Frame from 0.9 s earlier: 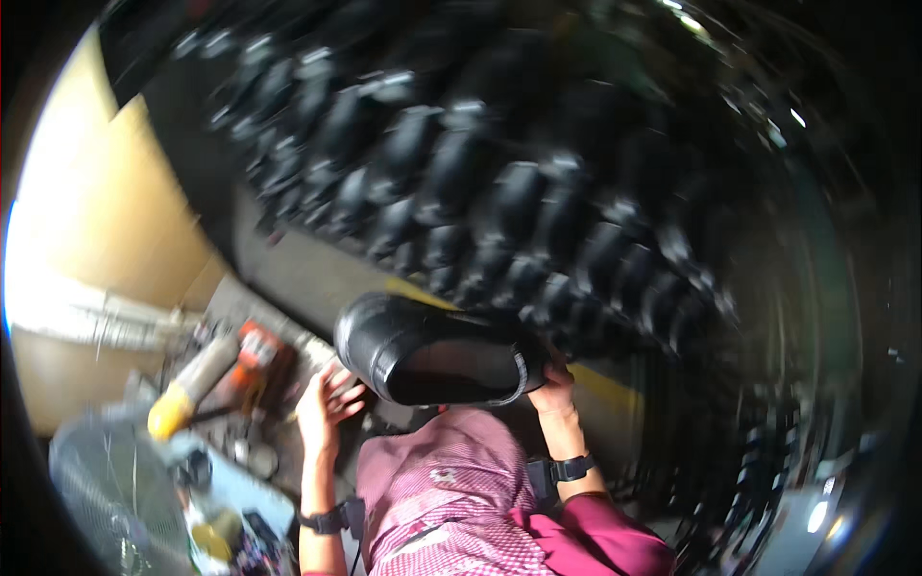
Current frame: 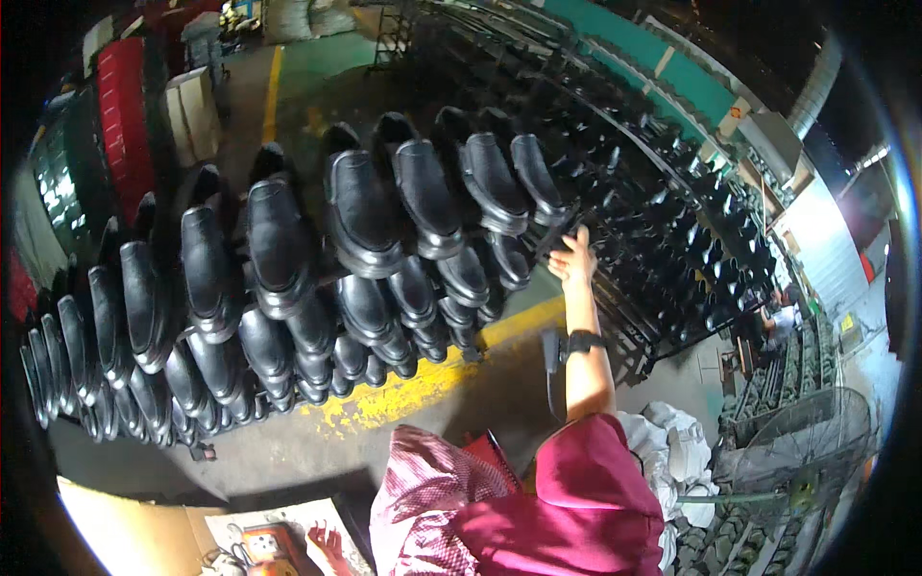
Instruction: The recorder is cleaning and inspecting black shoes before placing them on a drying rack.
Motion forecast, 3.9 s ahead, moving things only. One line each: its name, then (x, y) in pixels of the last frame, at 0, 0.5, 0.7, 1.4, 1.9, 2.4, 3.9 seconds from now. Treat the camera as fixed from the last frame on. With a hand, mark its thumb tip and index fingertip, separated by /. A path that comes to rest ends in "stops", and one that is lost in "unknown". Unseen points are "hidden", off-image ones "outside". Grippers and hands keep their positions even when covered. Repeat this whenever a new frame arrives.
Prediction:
wheeled rack of black shoes: (310, 295) (310, 295) (310, 295) (310, 295) (230, 332) (206, 344) (163, 317)
left hand: (305, 531)/(313, 525) (294, 540)/(303, 532) (279, 522)/(288, 513) (192, 374)/(204, 351) (212, 385)/(221, 365) (162, 356)/(170, 338) (306, 492)/(302, 484)
right hand: (580, 229)/(561, 239) (560, 334)/(544, 338) (570, 305)/(560, 307) (529, 170)/(522, 164) (496, 166)/(493, 159) (452, 240)/(451, 229) (212, 326)/(202, 348)

